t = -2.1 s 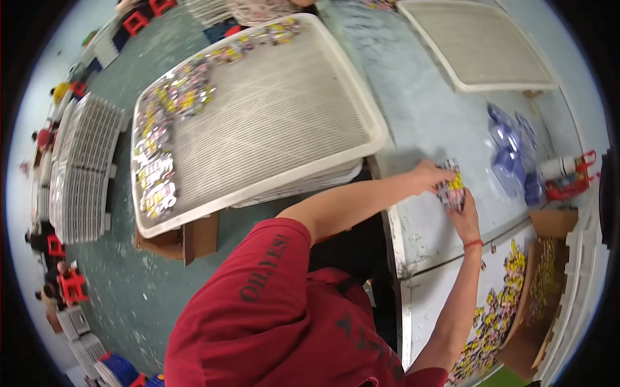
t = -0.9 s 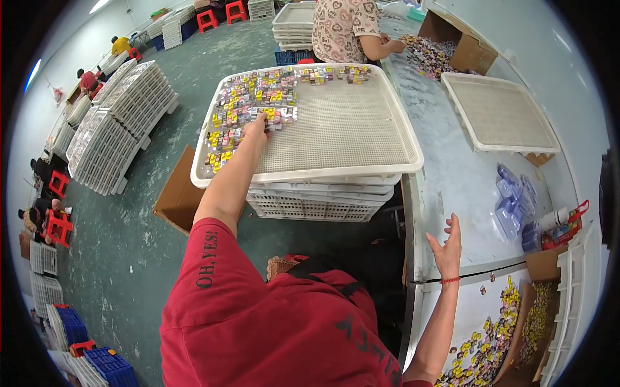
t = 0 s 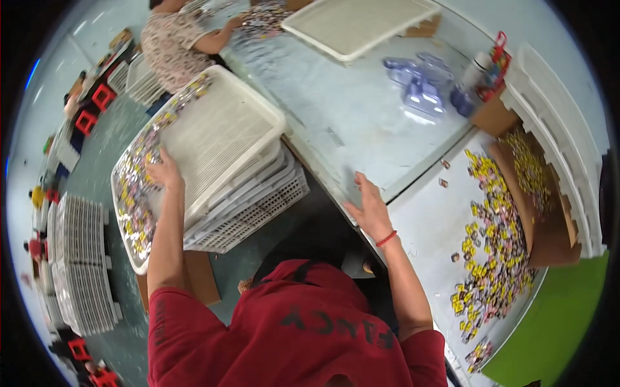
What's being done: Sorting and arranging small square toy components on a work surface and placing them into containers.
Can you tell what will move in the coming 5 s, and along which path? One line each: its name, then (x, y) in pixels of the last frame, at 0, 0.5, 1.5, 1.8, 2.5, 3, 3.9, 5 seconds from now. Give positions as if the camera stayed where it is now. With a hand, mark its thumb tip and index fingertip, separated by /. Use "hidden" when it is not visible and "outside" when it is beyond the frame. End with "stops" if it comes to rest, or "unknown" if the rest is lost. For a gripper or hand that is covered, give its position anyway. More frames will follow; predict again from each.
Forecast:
stack of bluish plastic trays: (423, 100) (423, 100) (416, 137) (411, 140) (423, 124) stops
clear blister tray: hidden hidden hidden hidden hidden hidden (406, 120) (418, 237)
left hand: (162, 149)/(154, 157) (418, 132)/(421, 117) (396, 143)/(417, 128) (388, 160)/(403, 142) (411, 130)/(412, 128) (408, 131)/(415, 128) (408, 127)/(413, 127) (414, 254)/(422, 248)
right hand: (346, 204)/(359, 173) (370, 240)/(381, 222) (372, 237)/(380, 224) (377, 235)/(384, 221) (380, 225)/(387, 214) (384, 222)/(391, 212) (473, 194)/(480, 189) (445, 257)/(457, 246)

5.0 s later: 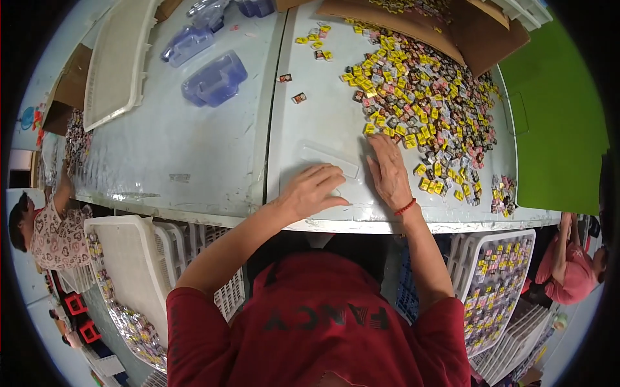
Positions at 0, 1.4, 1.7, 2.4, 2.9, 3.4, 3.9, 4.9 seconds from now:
clear blister tray: (327, 166) (331, 183) stops
pair of yellow toy tiles: hidden (350, 142) (349, 144) (350, 147) (354, 146) (356, 152) (310, 178) hidden
pair of dark brown toy tiles: hidden (373, 149) (372, 149) (374, 146) (375, 146) (376, 147) (350, 178) (330, 177)
left hand: (337, 190)/(337, 179) (332, 147)/(332, 129) (341, 149)/(345, 134) (347, 160)/(350, 143) (352, 155)/(357, 140) (356, 158)/(357, 144) (316, 183)/(313, 170) (314, 200)/(319, 171)
right hand: (373, 155)/(373, 136) (378, 157)/(380, 140) (375, 155)/(378, 139) (380, 156)/(385, 138) (377, 158)/(384, 132) (373, 150)/(377, 135) (343, 181)/(351, 165) (305, 200)/(334, 173)

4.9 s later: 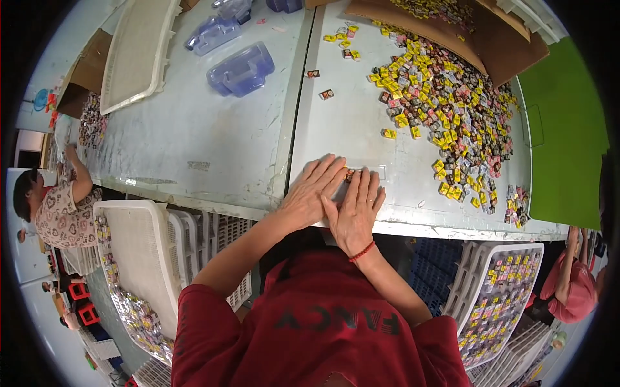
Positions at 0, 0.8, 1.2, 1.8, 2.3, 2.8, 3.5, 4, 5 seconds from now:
yellow toy tile: hidden (356, 57) (358, 74) (356, 82) (339, 91) (343, 82) (353, 85) (364, 88) hidden
silver-grey toy tile: hidden hidden hidden hidden (353, 86) (353, 86) (361, 90) (366, 90) (373, 174)
pink toy tile: hidden hidden hidden hidden hidden hidden hidden (404, 127) (389, 174)
left hand: (335, 198)/(343, 169) (347, 78)/(347, 64) (354, 80)/(356, 70) (357, 88)/(356, 77) (339, 99)/(339, 88) (340, 90)/(347, 78) (351, 94)/(358, 82) (362, 93)/(368, 85) (370, 179)/(375, 170)
right hand: (327, 197)/(358, 172) (382, 142)/(401, 120) (382, 132)/(394, 110) (349, 44)/(344, 38) (370, 87)/(366, 74) (367, 90)/(372, 83) (373, 89)/(376, 81) (404, 133)/(406, 121) (392, 180)/(393, 167)

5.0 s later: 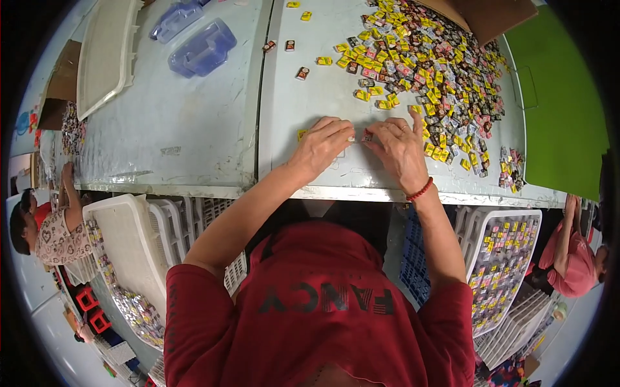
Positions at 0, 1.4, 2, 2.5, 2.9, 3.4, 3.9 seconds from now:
left hand: (347, 144)/(351, 133) (334, 145)/(336, 138) (338, 144)/(338, 136) (334, 151)/(338, 129) (331, 148)/(334, 134) (333, 167)/(334, 123) (305, 94)/(307, 77)
right hand: (371, 143)/(371, 129) (353, 146)/(352, 136) (352, 149)/(349, 134) (346, 144)/(344, 131) (346, 149)/(344, 137) (337, 174)/(348, 132) (357, 98)/(360, 80)

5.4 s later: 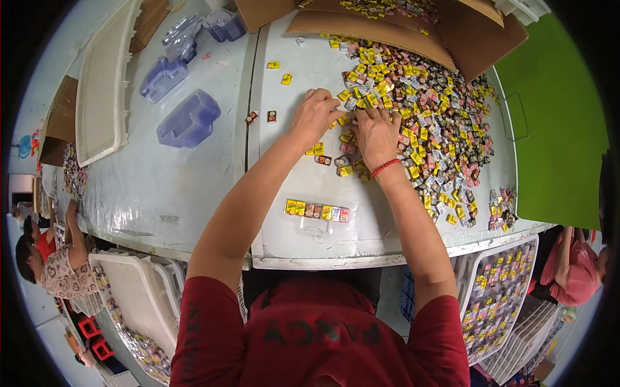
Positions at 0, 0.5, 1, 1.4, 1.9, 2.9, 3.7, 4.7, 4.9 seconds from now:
clear blister tray: (317, 214) (317, 214) (317, 214) (317, 214) (317, 214) (317, 214) (311, 207) (169, 197) (169, 197)
pair of yellow toy tiles: (295, 207) (295, 207) (295, 207) (295, 207) (295, 207) (295, 207) (291, 198) (157, 190) (157, 190)
pink toy tile: (344, 215) (344, 215) (344, 215) (344, 215) (344, 215) (344, 215) (339, 209) (204, 194) (181, 191)
small bunch of brown and grey toy tiles: hidden hidden (335, 103) (305, 231) (313, 223) hidden (303, 217) hidden hidden
left hand: (337, 113)/(336, 104) (345, 113)/(352, 99) (341, 107)/(342, 95) (305, 228)/(307, 216) (310, 226)/(315, 219) (326, 245)/(322, 208) (279, 197)/(280, 187) (200, 133)/(193, 124) (198, 127)/(195, 125)
right hand: (358, 126)/(359, 114) (357, 132)/(354, 123) (358, 124)/(360, 115) (327, 229)/(327, 221) (326, 227)/(327, 220) (331, 229)/(330, 219) (353, 203)/(357, 186) (234, 201)/(226, 188) (251, 170)/(246, 150)

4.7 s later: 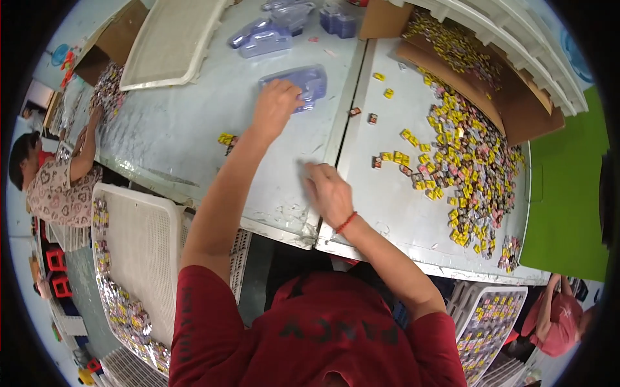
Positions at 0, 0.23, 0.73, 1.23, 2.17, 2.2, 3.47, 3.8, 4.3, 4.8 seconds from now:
clear blister tray: hidden hidden (287, 69) (384, 219) (393, 218) stops
pink toy tile: (290, 161) (263, 149) stops
dark brown toy tile: hidden hidden hidden (411, 177) (401, 182) (401, 183) (413, 195) (413, 195) (413, 195) hidden
pink toy tile: hidden hidden hidden hidden (420, 185) (420, 185) hidden hidden (397, 193) hidden
left hand: (300, 104)/(298, 93) (302, 98)/(298, 95) (288, 75)/(289, 68) (378, 237)/(384, 227) (399, 192)/(411, 179) (399, 194)/(411, 181) (413, 185)/(423, 183) (417, 188)/(424, 177) (396, 197)/(396, 188) (427, 190)/(433, 185)
right hand: (309, 180)/(308, 165) (337, 158)/(342, 138) (390, 128)/(396, 113) (440, 190)/(441, 182) (427, 208)/(432, 197) (426, 207)/(431, 197) (434, 208)/(442, 204) (429, 200)/(438, 196) (424, 207)/(433, 204) (432, 215)/(441, 212)

